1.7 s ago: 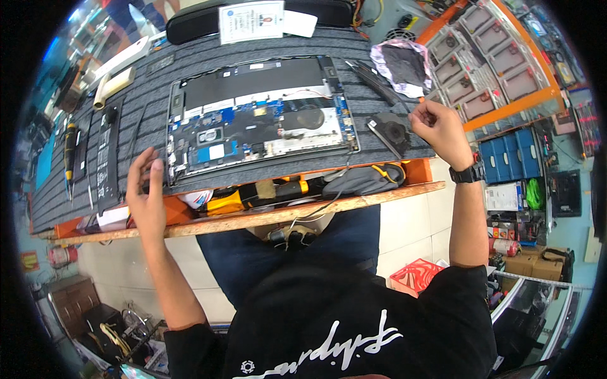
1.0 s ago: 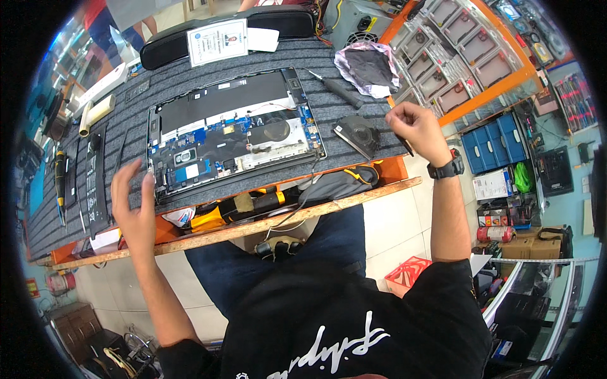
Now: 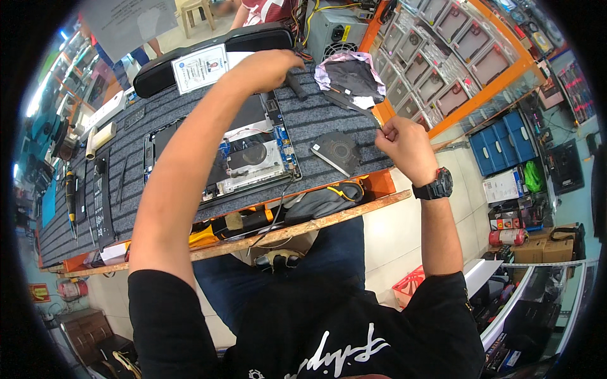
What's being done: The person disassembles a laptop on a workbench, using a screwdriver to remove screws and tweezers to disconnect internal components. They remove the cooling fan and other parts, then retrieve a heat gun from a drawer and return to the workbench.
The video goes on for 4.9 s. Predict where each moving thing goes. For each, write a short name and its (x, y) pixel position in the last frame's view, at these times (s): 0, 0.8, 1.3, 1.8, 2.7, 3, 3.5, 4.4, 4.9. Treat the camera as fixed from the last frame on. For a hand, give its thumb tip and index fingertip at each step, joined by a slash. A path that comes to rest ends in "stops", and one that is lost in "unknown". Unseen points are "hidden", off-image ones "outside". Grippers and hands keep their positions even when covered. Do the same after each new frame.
opened laptop: (226, 152) (226, 152) (226, 152) (226, 152) (219, 160) (216, 167) (210, 160) stops
long black plastic strip: (368, 116) (332, 106) (348, 119) stops
orange wooden tool drawer: (256, 226) (256, 226) (256, 226) (256, 226) (256, 226) (256, 226) (256, 226) (217, 241) (231, 240)
thin gray cable: (275, 218) (275, 218) (292, 226) hidden hidden hidden hidden hidden hidden
left hand: (282, 73)/(298, 65) (145, 197)/(138, 187) (141, 212)/(134, 196) (141, 214)/(138, 201) (159, 226)/(145, 199) (160, 230)/(150, 208) (166, 280)/(165, 271) (201, 276)/(193, 259) (209, 274)/(205, 252)
right hand: (378, 134)/(389, 135) (309, 127)/(309, 121) (303, 193)/(295, 182) (303, 144)/(305, 127) (303, 141)/(313, 148) (299, 157)/(311, 153) (375, 174)/(377, 161) (328, 237)/(331, 219) (378, 304)/(384, 290)

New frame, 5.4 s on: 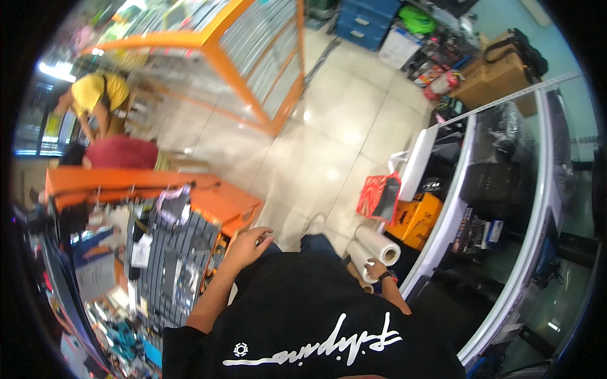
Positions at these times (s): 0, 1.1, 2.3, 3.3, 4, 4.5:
yellow and black heat gun: hidden hidden hidden (358, 21) (385, 19) (383, 17)
left hand: (274, 241)/(273, 234) (310, 120)/(309, 126) (352, 33)/(346, 33) (342, 8)/(339, 9) (348, 31)/(347, 32) (348, 25)/(346, 24)
right hand: (370, 269)/(373, 264) (367, 10)/(367, 13) (360, 35)/(356, 37) (365, 35)/(364, 28) (393, 32)/(393, 36) (391, 30)/(393, 32)

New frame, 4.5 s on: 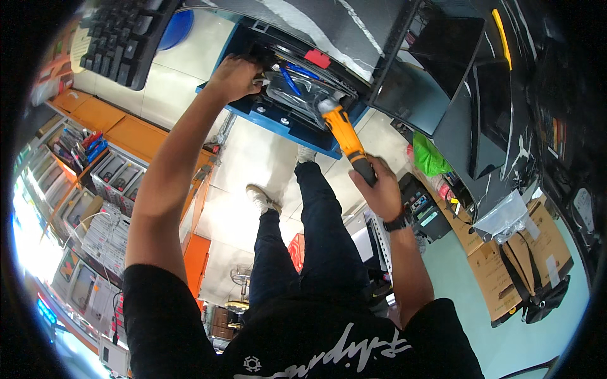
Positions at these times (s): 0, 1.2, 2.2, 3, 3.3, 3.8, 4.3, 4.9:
blue plastic drawer: (285, 90) (285, 90) (285, 90) (304, 63) (328, 40) stops
yellow and black heat gun: (346, 137) (276, 78) (208, 138) (208, 138) hidden hidden hidden hidden
black bristle paintbrush: hidden hidden (251, 156) (246, 250) (248, 263) (223, 341) (245, 378) (243, 373)
white handled brush: hidden (261, 252) (249, 167) hidden hidden hidden hidden hidden
left hand: (256, 86)/(257, 72) (254, 245)/(253, 246) (264, 163)/(251, 137) (238, 230)/(243, 229) (234, 241)/(240, 240) (211, 332)/(223, 325) (243, 378)/(251, 370) (240, 374)/(242, 370)
right hand: (350, 173)/(361, 154) (272, 60)/(276, 52) (269, 159)/(266, 144) (321, 111)/(314, 101) (301, 171)/(300, 163) (233, 335)/(221, 328) (241, 368)/(238, 362) (241, 368)/(241, 363)

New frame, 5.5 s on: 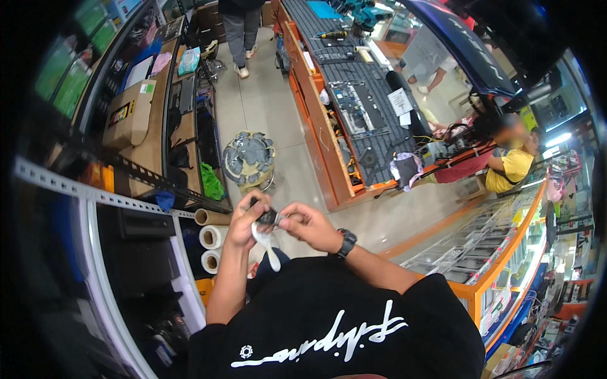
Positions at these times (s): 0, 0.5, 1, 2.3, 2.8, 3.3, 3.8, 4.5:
opened laptop: (356, 107) (356, 107) (356, 107) (346, 122) (346, 126) stops
black bristle paintbrush: (272, 218) (316, 113) (388, 99) (379, 93) stops
white handled brush: (266, 244) (291, 119) (308, 54) (383, 153) (384, 159) stops
left hand: (262, 203)/(262, 206) (314, 116)/(311, 114) (330, 41)/(324, 46) (338, 87)/(331, 88) (345, 89)/(332, 94) (345, 85)/(334, 99) stops
right hand: (282, 223)/(281, 219) (319, 127)/(315, 130) (387, 112)/(388, 112) (384, 154)/(384, 158) (364, 148)/(368, 154) (372, 143)/(377, 152) stops

